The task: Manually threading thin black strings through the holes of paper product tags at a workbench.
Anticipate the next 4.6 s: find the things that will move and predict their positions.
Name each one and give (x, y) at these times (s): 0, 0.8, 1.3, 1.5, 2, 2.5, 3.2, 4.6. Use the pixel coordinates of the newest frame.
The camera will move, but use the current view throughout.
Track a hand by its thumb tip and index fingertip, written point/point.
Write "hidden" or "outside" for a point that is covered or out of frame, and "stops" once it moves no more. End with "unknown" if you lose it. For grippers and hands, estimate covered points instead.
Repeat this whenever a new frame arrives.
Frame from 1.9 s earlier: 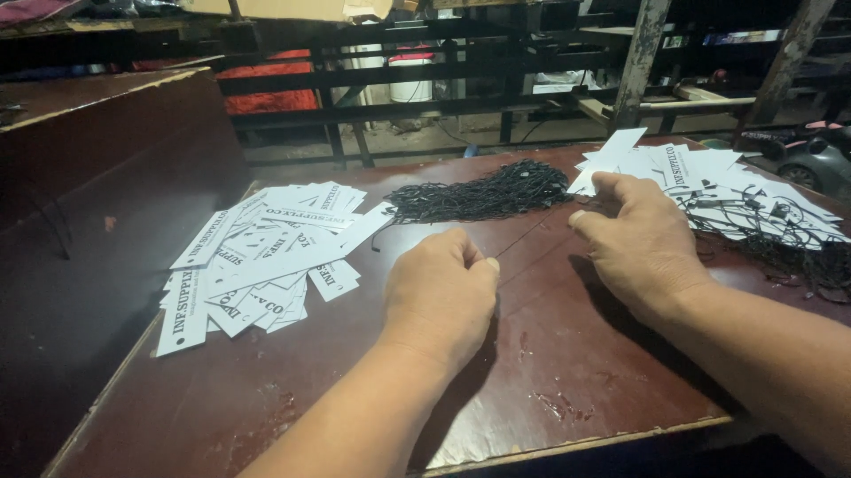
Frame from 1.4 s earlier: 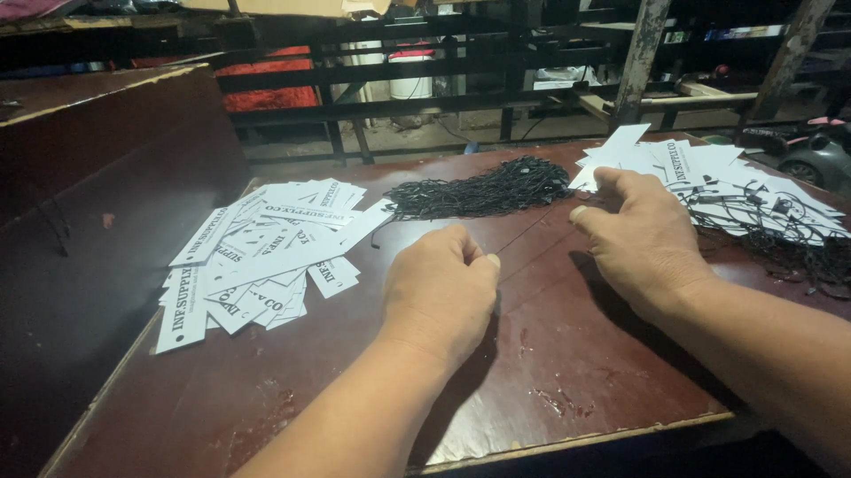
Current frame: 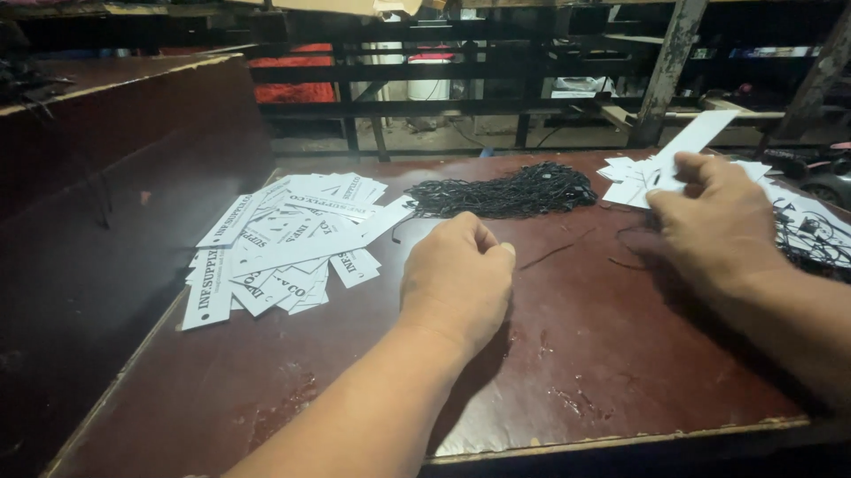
white paper tag with black string: (670, 158) (664, 189) hidden hidden hidden hidden hidden hidden
right hand: (655, 195)/(679, 158) (572, 265)/(556, 240) (620, 245)/(619, 230) (600, 231)/(601, 220) (578, 218)/(587, 209) (584, 217)/(584, 209) (585, 219)/(585, 228) (593, 204)/(607, 212)

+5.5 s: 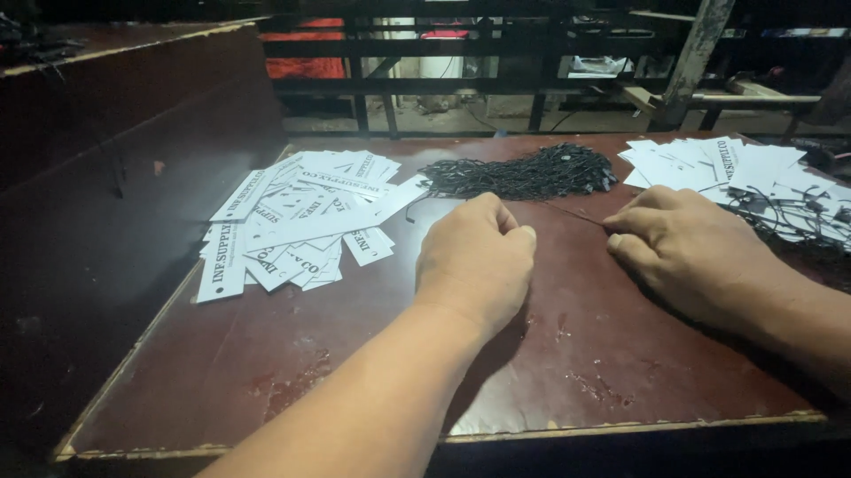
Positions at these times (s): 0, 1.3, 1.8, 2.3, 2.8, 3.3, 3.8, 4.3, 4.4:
right hand: (610, 237)/(606, 228) (610, 235)/(606, 218) (611, 238)/(601, 230) (612, 240)/(602, 231) (611, 240)/(604, 232) (616, 236)/(613, 238) (627, 231)/(630, 245) (627, 225)/(628, 240) (631, 218)/(637, 237)

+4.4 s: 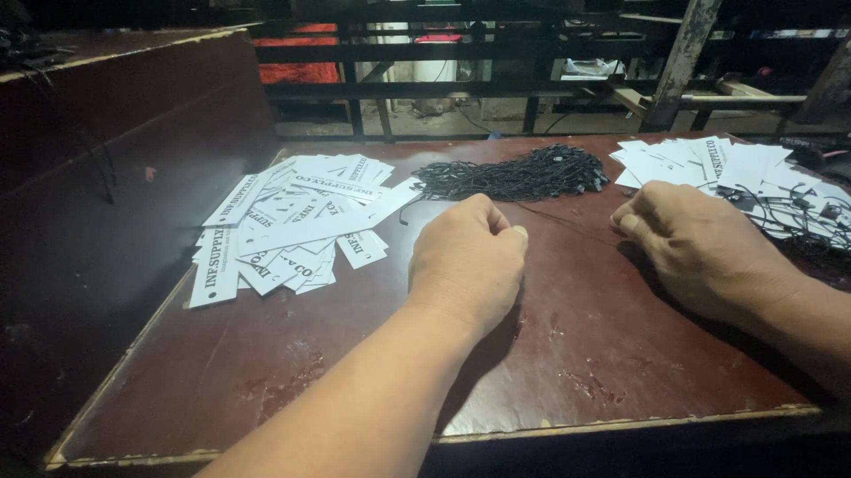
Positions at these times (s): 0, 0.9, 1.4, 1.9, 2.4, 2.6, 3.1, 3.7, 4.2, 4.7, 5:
thin black string: (572, 224) (586, 239) (596, 234) (649, 229) (573, 246) (562, 241) (567, 244) (536, 248) (505, 250) stops
left hand: (505, 236)/(506, 253) (609, 291)/(579, 226) (616, 279)/(569, 234) (602, 264)/(551, 227) (539, 239)/(507, 225) (469, 218)/(469, 198) (495, 227)/(483, 217) (471, 263)/(478, 260) (453, 232)/(447, 222) (449, 234)/(443, 245) (466, 232)/(455, 247)
right hand: (620, 217)/(627, 235) (599, 244)/(601, 240) (648, 231)/(629, 230) (708, 196)/(690, 191) (647, 232)/(629, 245) (649, 228)/(635, 235) (644, 231)/(635, 234) (571, 262)/(578, 258) (545, 258)/(556, 258) stops

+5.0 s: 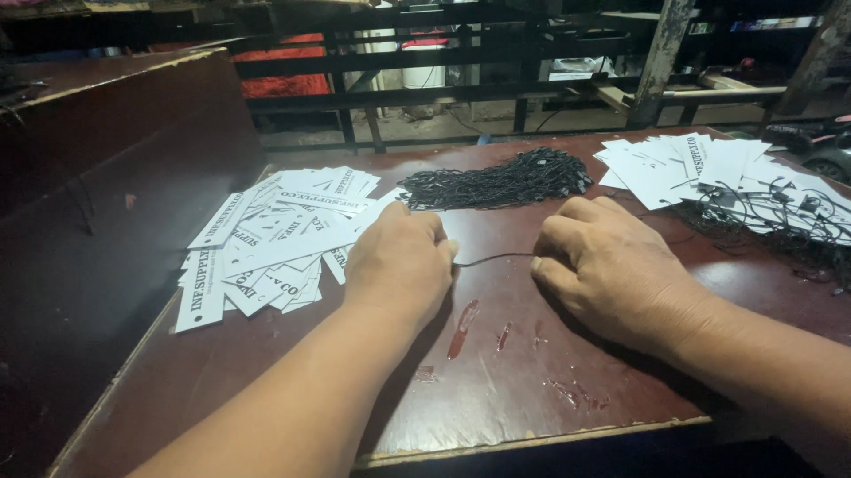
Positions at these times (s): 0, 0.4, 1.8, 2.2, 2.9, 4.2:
thin black string: (493, 258) (494, 258) (486, 270) (487, 271) (501, 275) hidden
left hand: (449, 241)/(440, 256) (442, 249)/(439, 232) (423, 259)/(434, 264) (432, 245)/(421, 252) (498, 236)/(485, 252) (266, 221)/(260, 246)
right hand: (533, 262)/(544, 264) (534, 261)/(545, 264) (538, 260)/(542, 266) (537, 261)/(543, 264) (506, 260)/(522, 255) (514, 248)/(517, 271)

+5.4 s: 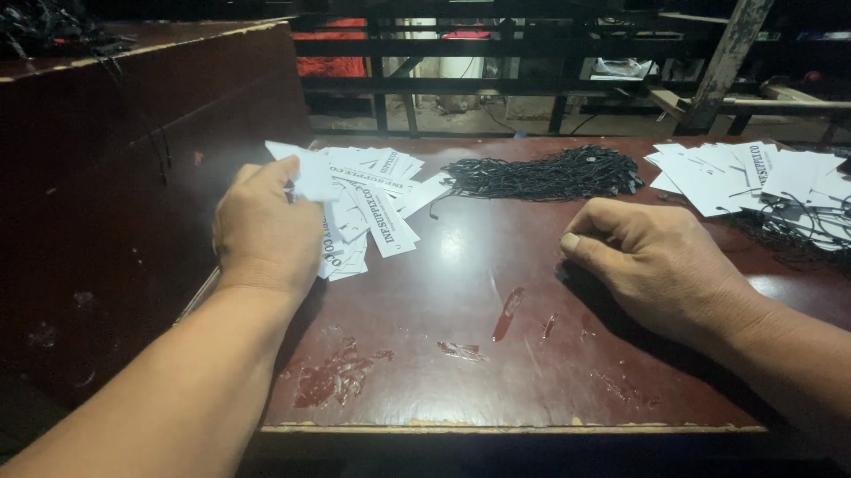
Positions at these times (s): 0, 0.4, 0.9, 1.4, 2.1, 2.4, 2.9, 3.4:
white printed paper tag: (306, 173) (318, 183) (315, 167) (311, 193) hidden hidden hidden hidden
left hand: (293, 198)/(299, 162) (323, 177)/(311, 208) (308, 173)/(292, 201) (293, 190)/(306, 183) (296, 215)/(307, 217) (311, 214)/(325, 208) (318, 170)/(300, 190) (316, 195)/(312, 190)

